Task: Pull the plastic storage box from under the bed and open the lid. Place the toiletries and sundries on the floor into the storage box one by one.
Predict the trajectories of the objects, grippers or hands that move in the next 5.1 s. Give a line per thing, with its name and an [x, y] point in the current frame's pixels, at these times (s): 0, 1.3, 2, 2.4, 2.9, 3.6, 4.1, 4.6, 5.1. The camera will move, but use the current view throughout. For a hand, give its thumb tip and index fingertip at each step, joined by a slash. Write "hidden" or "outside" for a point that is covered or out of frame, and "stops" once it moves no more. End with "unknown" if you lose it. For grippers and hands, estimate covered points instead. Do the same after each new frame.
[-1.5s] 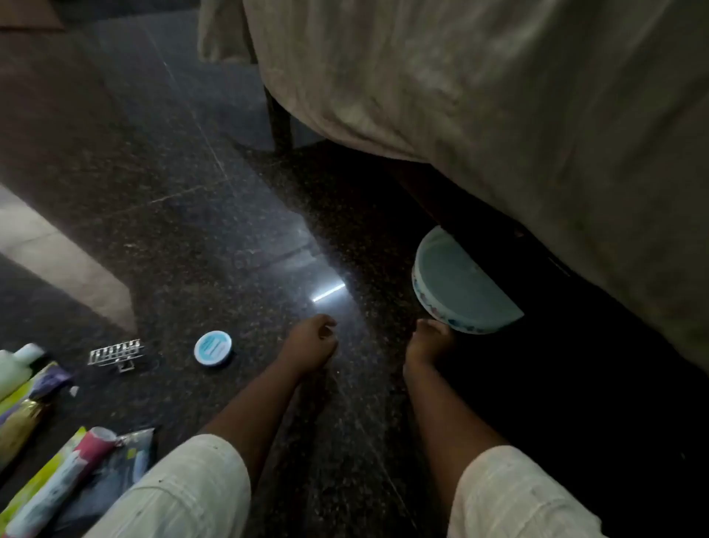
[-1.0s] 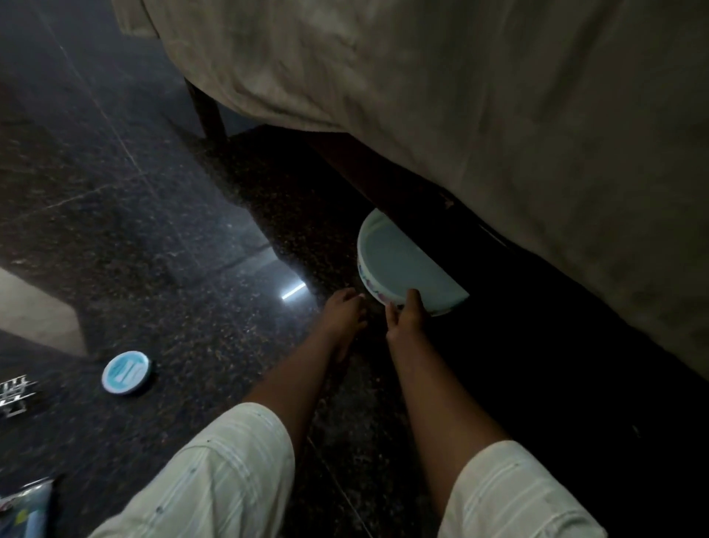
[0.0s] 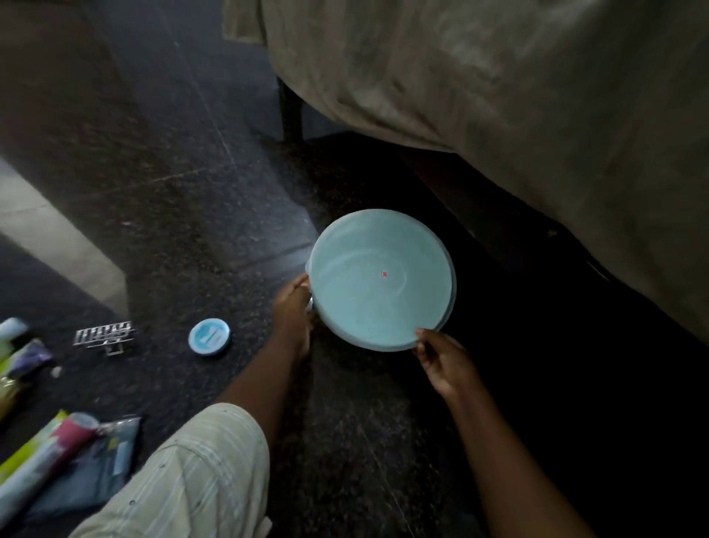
round mint-green storage box: [382, 282] [260, 361] [250, 350] stops
clear round plastic lid: [384, 275] [253, 354] [91, 321] outside outside outside stops
pink and white bottle: [42, 464] [42, 464] [42, 464] [42, 464] [42, 464] [42, 464] [39, 450] [25, 446] [43, 470]
left hand: [310, 286]/[318, 274] [170, 391]/[177, 372] outside outside outside outside [27, 480]/[32, 457] [37, 470]/[35, 460] outside/[5, 464]
right hand: [412, 331]/[419, 327] [323, 343]/[329, 338] [177, 269]/[172, 267] outside outside outside [70, 469]/[70, 461] [35, 466]/[47, 455] [39, 471]/[71, 450]

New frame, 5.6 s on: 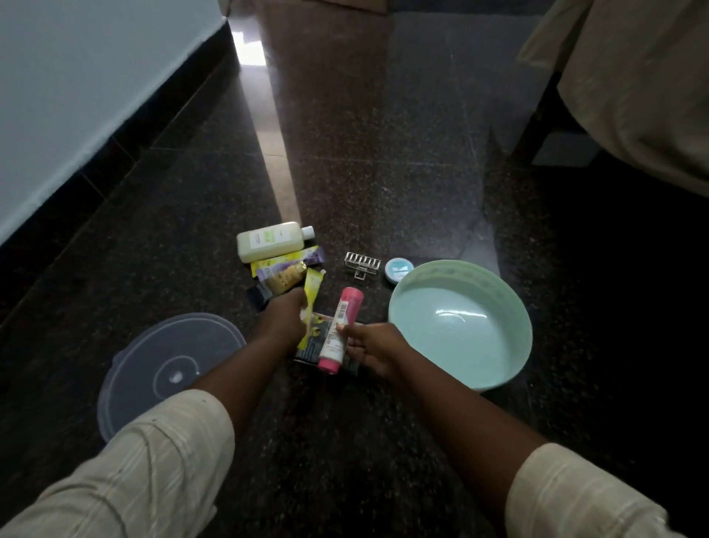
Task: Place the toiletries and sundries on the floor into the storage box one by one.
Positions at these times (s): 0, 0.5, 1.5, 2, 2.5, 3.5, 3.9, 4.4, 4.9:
pink and white bottle: [340, 329] [477, 306] [497, 305] stops
slim yellow tube: [310, 305] [451, 302] [478, 325] stops
slim yellow tube: [282, 258] [282, 258] [282, 258] [282, 258] [293, 255] [308, 220] [412, 246] [478, 321] [461, 314]
slim purple tube: [294, 263] [294, 263] [294, 263] [294, 263] [302, 256] [335, 235] [434, 236] [495, 309] [482, 302]
left hand: [307, 318]/[308, 303] [434, 323]/[427, 303] [470, 321]/[459, 306] [332, 249]/[333, 249] [283, 261]/[289, 260] [292, 221]/[292, 221] [409, 250]/[408, 246] [474, 312]/[464, 316] [452, 309]/[457, 310]
right hand: [337, 327]/[337, 327] [469, 306]/[484, 306] [487, 307]/[493, 307] [359, 265]/[360, 267] [307, 257]/[310, 256] [363, 229]/[359, 229] [444, 259]/[442, 265] [499, 331]/[501, 339] [487, 309]/[493, 307]

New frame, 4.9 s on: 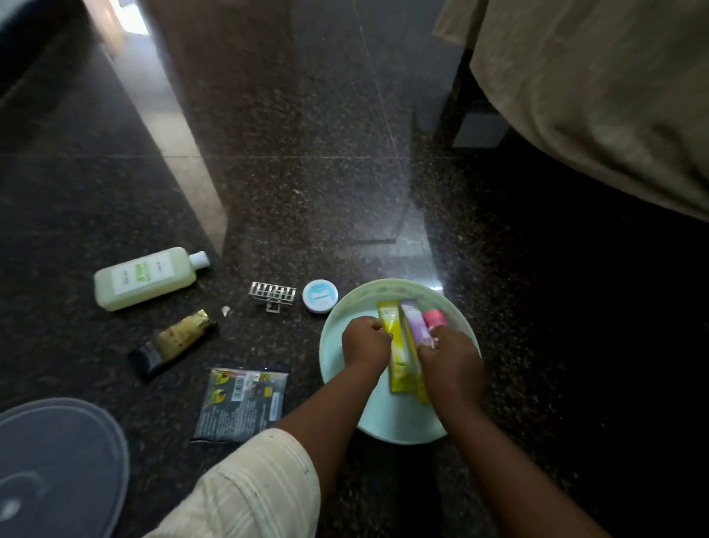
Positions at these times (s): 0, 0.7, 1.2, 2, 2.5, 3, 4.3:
slim yellow tube: [395, 346] [386, 294] stops
pale green lotion bottle: [147, 278] [147, 278] [163, 279] [266, 270] [383, 344] [365, 344] [369, 340]
gold and black tube: [174, 343] [177, 341] [180, 340] [296, 289] [421, 356] [398, 339] [404, 318]
left hand: [386, 338]/[392, 338] [190, 269]/[197, 257] [165, 303]/[143, 261] [277, 265]/[261, 272] [403, 337]/[368, 328] [389, 362]/[345, 321] [280, 297]/[281, 284]
right hand: [424, 337]/[430, 330] [217, 305]/[222, 314] [194, 315]/[232, 312] [295, 258]/[298, 261] [405, 332]/[418, 333] [394, 311]/[400, 318] [313, 287]/[317, 281]

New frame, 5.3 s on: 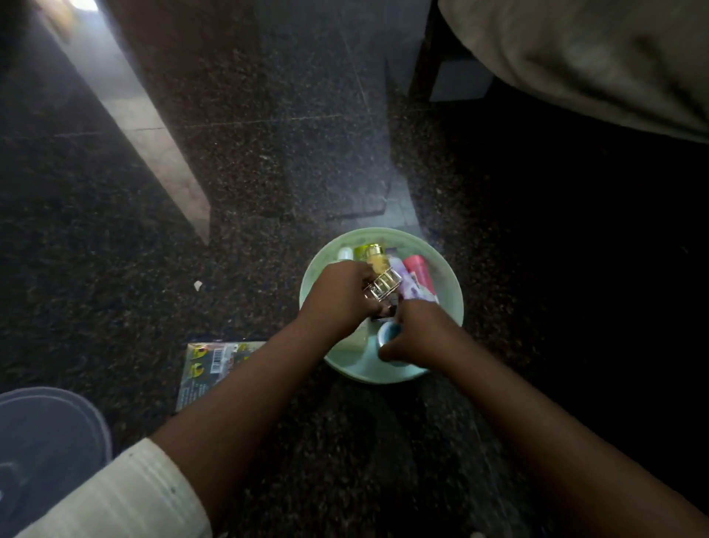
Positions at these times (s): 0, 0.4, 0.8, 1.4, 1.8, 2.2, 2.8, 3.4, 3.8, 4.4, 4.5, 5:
metal hair claw clip: [382, 286] [373, 297] [380, 301] [412, 336] [411, 358] [412, 358] [406, 362] [403, 365] [400, 365] [401, 354] stops
small blue and white cream jar: [391, 337] [382, 351] [374, 358] stops
dark and orange scrub pad packet: [216, 372] [216, 372] [216, 372] [216, 372] [216, 372] [216, 372] [216, 372] [216, 372] [216, 372] [216, 372] [216, 380] [215, 333]
left hand: [383, 310]/[373, 292] [375, 316]/[362, 305] [383, 310]/[379, 306] [401, 326]/[399, 334] [398, 337]/[406, 337] [379, 350]/[388, 345] [380, 354]/[388, 346] [375, 355]/[395, 352] [374, 352]/[383, 342] [188, 339]/[189, 337] [166, 364]/[164, 368] [167, 313]/[177, 313]
right hand: [379, 354]/[392, 339] [366, 360]/[381, 338] [391, 319]/[393, 314] [411, 323]/[420, 308] [403, 344]/[425, 342] [398, 342]/[430, 336] [394, 344]/[417, 343] [406, 341]/[414, 324] [399, 347]/[410, 332] [254, 351]/[269, 350] [255, 355]/[269, 354] [252, 301]/[253, 299]

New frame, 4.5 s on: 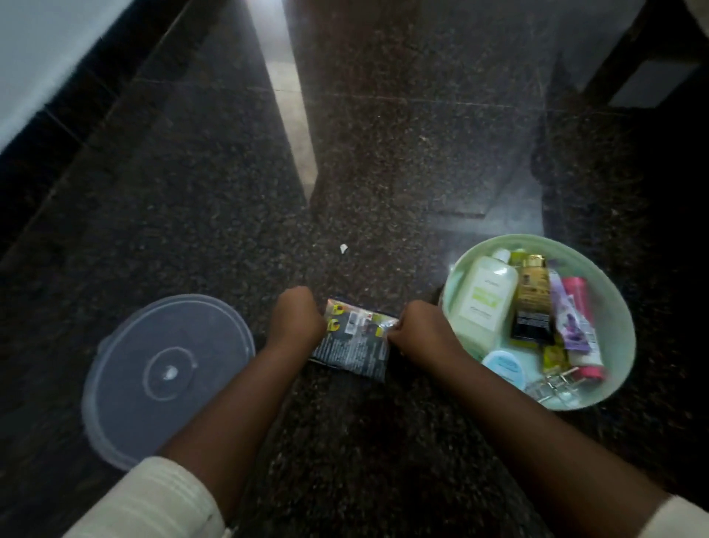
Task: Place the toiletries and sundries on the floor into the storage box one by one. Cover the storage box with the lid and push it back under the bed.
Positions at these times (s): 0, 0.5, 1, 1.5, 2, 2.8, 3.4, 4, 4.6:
clear round plastic lid: [170, 374] [170, 374] [170, 374] [170, 374] [170, 374] [191, 373] [255, 273] [501, 252] [522, 314]
dark and orange scrub pad packet: [354, 339] [367, 297] [530, 266] [548, 293] [549, 300] stops
left hand: [313, 310]/[308, 313] [328, 266]/[334, 268] [477, 245]/[480, 262] [505, 320]/[512, 301] [414, 271]/[412, 250] [114, 395]/[94, 399] [151, 271]/[167, 274] [403, 221]/[415, 225] [459, 277]/[454, 276]
right hand: [389, 329]/[399, 331] [407, 278]/[407, 276] [580, 288]/[571, 267] [593, 343]/[581, 322] [479, 279]/[471, 256] [230, 336]/[239, 347] [322, 230]/[319, 248] [613, 261]/[621, 255] [625, 342]/[630, 331]

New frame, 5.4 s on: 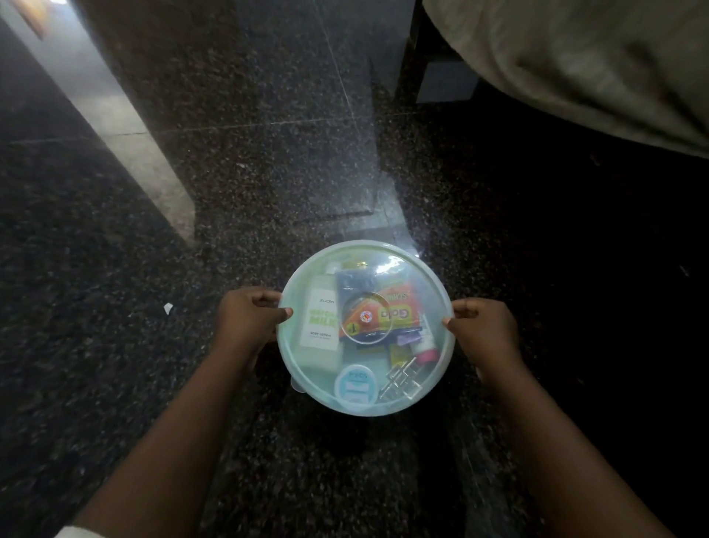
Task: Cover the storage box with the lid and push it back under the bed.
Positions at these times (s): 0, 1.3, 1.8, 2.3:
round mint-green storage box: [366, 331] [392, 311] [501, 315] [563, 329]
clear round plastic lid: [366, 323] [408, 305] [529, 311] [588, 323]
pink and white bottle: [424, 338] [453, 333] hidden hidden
slim yellow tube: [400, 354] [427, 347] [493, 346] hidden
slim purple tube: [409, 334] [439, 330] [516, 347] hidden
pale green lotion bottle: [322, 319] [359, 290] [509, 277] [584, 290]
metal hair claw clip: [401, 380] [430, 371] [492, 360] [531, 345]
small blue and white cream jar: [356, 387] [366, 360] [457, 309] [514, 307]
dark and orange scrub pad packet: [379, 307] [420, 290] [541, 320] [600, 339]
left hand: [289, 312]/[284, 302] [330, 280]/[343, 265] [465, 287]/[458, 277] [528, 298]/[521, 293]
right hand: [447, 320]/[441, 309] [477, 343]/[467, 317] [519, 362]/[516, 341] [554, 365]/[551, 358]

